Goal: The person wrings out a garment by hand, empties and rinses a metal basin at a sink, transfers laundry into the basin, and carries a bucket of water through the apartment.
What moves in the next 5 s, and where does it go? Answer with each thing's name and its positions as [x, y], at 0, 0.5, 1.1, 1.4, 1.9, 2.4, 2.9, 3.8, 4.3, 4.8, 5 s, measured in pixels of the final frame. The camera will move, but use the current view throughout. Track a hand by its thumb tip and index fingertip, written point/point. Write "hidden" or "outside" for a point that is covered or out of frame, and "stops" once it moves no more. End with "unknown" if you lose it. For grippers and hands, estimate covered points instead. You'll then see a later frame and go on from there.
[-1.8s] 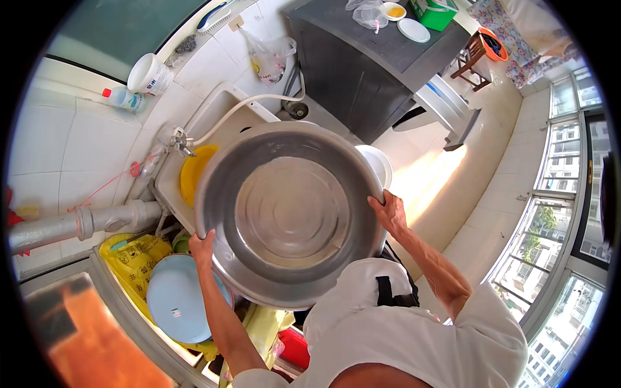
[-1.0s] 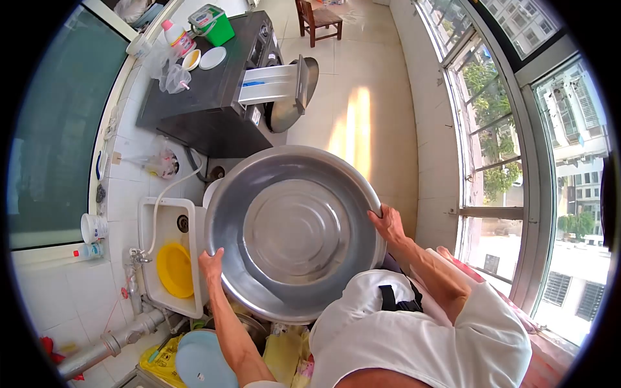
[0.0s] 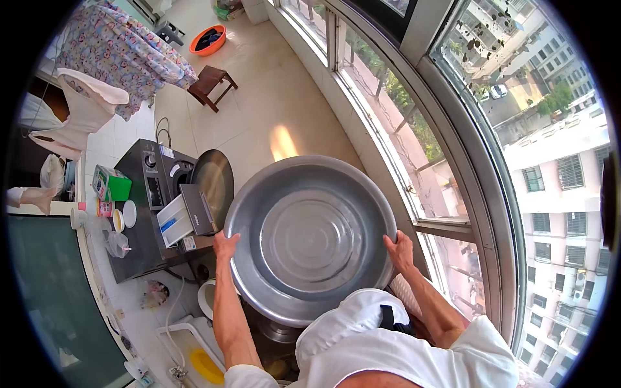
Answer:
large stainless steel basin: [310, 240] [297, 181] [271, 118] [260, 100] [253, 72] [239, 52] [230, 34] [224, 19] [230, 20] [238, 36] [242, 43]
left hand: [237, 234]/[230, 232] [225, 162]/[219, 161] [209, 102]/[205, 103] [203, 88]/[199, 89] [204, 58]/[201, 59] [194, 47]/[191, 49] [192, 27]/[188, 30] [192, 15]/[190, 16] [206, 10]/[205, 11] [217, 24]/[216, 26] [220, 31]/[219, 33]
right hand: [385, 237]/[393, 239] [371, 177]/[378, 182] [331, 96]/[340, 103] [312, 70]/[322, 76] [294, 45]/[302, 51] [274, 18]/[281, 21] [257, 6]/[263, 9] outside [248, 1]/[251, 3] [256, 20]/[257, 21] [259, 28]/[261, 30]

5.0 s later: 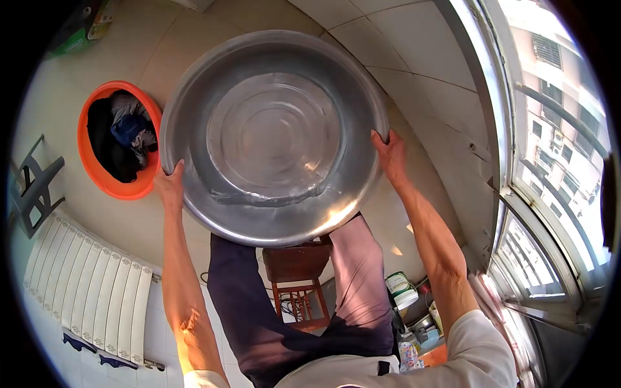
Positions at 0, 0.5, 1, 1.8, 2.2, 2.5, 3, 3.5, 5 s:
large stainless steel basin: [274, 137] [273, 122] [271, 118] stops
orange plastic basin: [121, 140] [121, 140] [121, 140] [127, 141] [131, 155] [144, 176] [144, 208] [209, 186] [229, 207]
bundle of dark laundry: [122, 134] [122, 134] [122, 134] [130, 133] [137, 146] [154, 166] [157, 198] [208, 178] [265, 117]
left hand: [180, 161]/[174, 159] [197, 133]/[191, 136] [201, 125]/[193, 132] [154, 175]/[155, 174] [152, 205]/[150, 201] [164, 235]/[162, 227] [151, 285]/[144, 272] [190, 267]/[171, 252] [272, 301]/[206, 279]
right hand: [371, 132]/[383, 146] [353, 115]/[362, 126] [347, 113]/[356, 119] [279, 187]/[277, 183] [207, 170]/[218, 161] [167, 160]/[182, 149] [214, 213]/[214, 202] [287, 213]/[295, 197] [299, 233]/[290, 218]

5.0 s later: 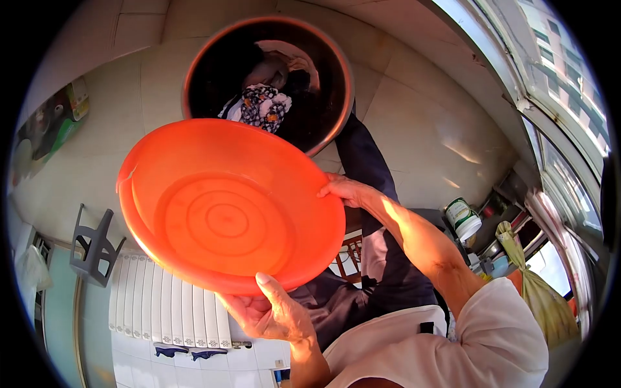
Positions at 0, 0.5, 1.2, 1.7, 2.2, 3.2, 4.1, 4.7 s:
orange plastic basin: [230, 207] [157, 214] [140, 134] stops
small wooden chair: [349, 254] [349, 254] [349, 254] [349, 254] [349, 254] [394, 234] [447, 145] [434, 136]
left hand: [258, 277]/[216, 271] [205, 264]/[206, 257] [169, 159]/[173, 154] [202, 172]/[208, 167] [416, 143]/[410, 103] [296, 246]/[285, 230] [323, 299]/[308, 285] [361, 272]/[350, 257]
right hand: [318, 195]/[309, 182] [206, 195]/[206, 159] [320, 170]/[321, 158] [419, 178]/[420, 167] [406, 263]/[408, 259] [397, 261]/[396, 260] [491, 155]/[490, 157] [446, 235]/[451, 227]

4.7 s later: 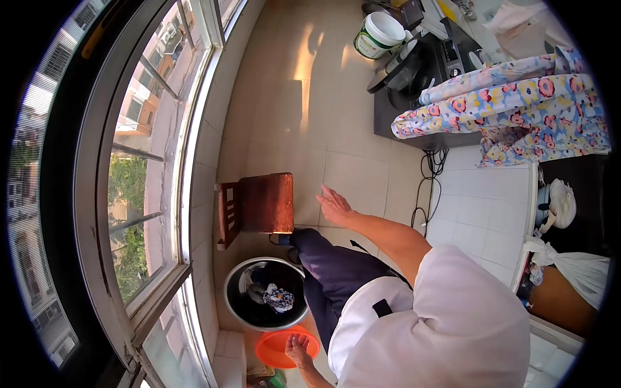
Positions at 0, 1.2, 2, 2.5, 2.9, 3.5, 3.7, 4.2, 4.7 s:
empty white plastic bucket: [378, 35] [378, 35] [378, 35] [378, 35] [378, 35] [379, 38] [380, 37] [370, 25] [350, 8]
left hand: [295, 338]/[293, 335] [284, 166]/[280, 169] [298, 4]/[297, 8] outside [367, 7]/[367, 10] [369, 23]/[365, 25] [369, 22]/[368, 25] [362, 8]/[361, 11] outside
right hand: [325, 209]/[318, 198] [386, 71]/[384, 75] outside [460, 7]/[465, 10] [453, 18]/[458, 21] [456, 24]/[455, 26] stops

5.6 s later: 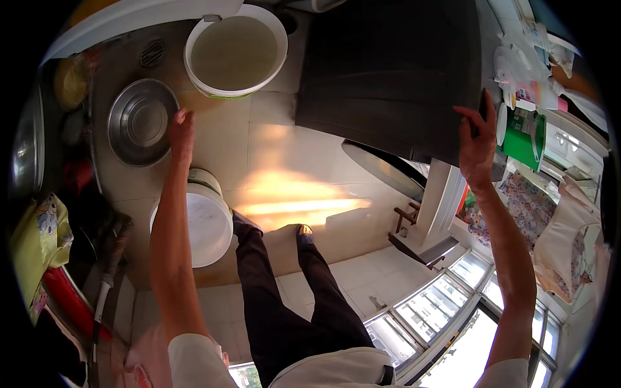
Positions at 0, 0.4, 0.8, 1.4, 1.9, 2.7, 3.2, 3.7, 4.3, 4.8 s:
white water bucket with green handle: [236, 51] [236, 51] [236, 51] [249, 40] [258, 45] [302, 145] [307, 188] [322, 192] [320, 195] [321, 205]
left hand: [190, 113]/[185, 108] [189, 92]/[193, 93] [178, 74]/[188, 75] [226, 60]/[233, 73] [251, 50]/[259, 52] [291, 154]/[289, 164] [296, 197]/[296, 203] [304, 201]/[306, 211] [303, 194]/[302, 203] [307, 203]/[301, 214]
right hand: [468, 119]/[459, 108] [469, 119]/[458, 108] [469, 117]/[455, 107] [470, 122]/[465, 111] [470, 126]/[472, 119] [476, 125]/[474, 126] [476, 126]/[472, 126] [478, 128]/[473, 126] [503, 164]/[508, 158] [437, 298]/[436, 295]

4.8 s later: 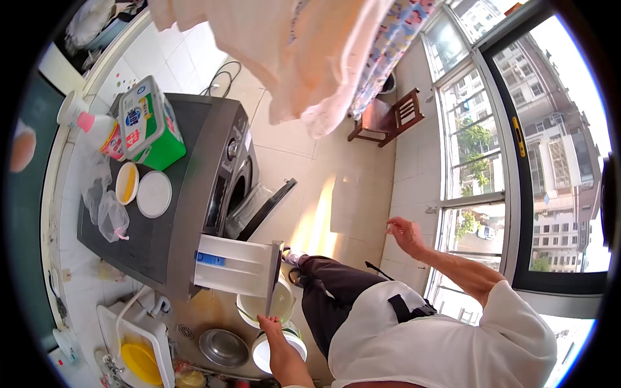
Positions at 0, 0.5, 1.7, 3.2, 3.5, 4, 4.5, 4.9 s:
white water bucket with green handle: [264, 304] [281, 297] [329, 254] [325, 106] [315, 86] [310, 52] [303, 25] [304, 8]
left hand: [260, 313]/[264, 320] [269, 308]/[270, 316] [325, 263]/[323, 266] [317, 95]/[319, 95] [307, 76]/[308, 77] [299, 47]/[301, 44] [297, 17]/[297, 15] outside
right hand: [393, 228]/[389, 225] [487, 225]/[488, 216] [515, 165]/[517, 150] [434, 110]/[434, 112] [424, 79]/[423, 84] [412, 94]/[412, 99] [387, 39]/[386, 40] [379, 34]/[377, 35]

